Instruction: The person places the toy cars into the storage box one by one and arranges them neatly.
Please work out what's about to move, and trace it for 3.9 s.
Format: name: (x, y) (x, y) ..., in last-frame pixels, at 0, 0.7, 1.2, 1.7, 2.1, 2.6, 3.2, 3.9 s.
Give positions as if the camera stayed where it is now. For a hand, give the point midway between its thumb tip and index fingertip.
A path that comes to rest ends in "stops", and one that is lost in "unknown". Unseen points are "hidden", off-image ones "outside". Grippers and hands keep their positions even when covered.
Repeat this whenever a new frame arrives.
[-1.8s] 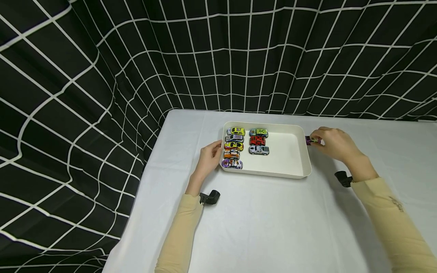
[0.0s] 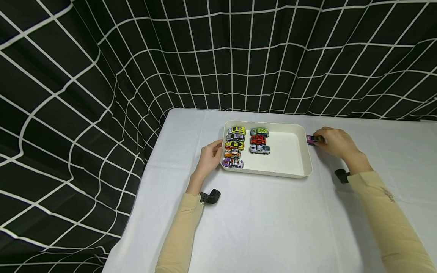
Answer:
purple toy car: (315, 140) (324, 139) (309, 143) (288, 149) (275, 154) (264, 157) (260, 158) hidden
right hand: (320, 140) (330, 140) (315, 144) (295, 150) (282, 157) (271, 159) (266, 161) unknown

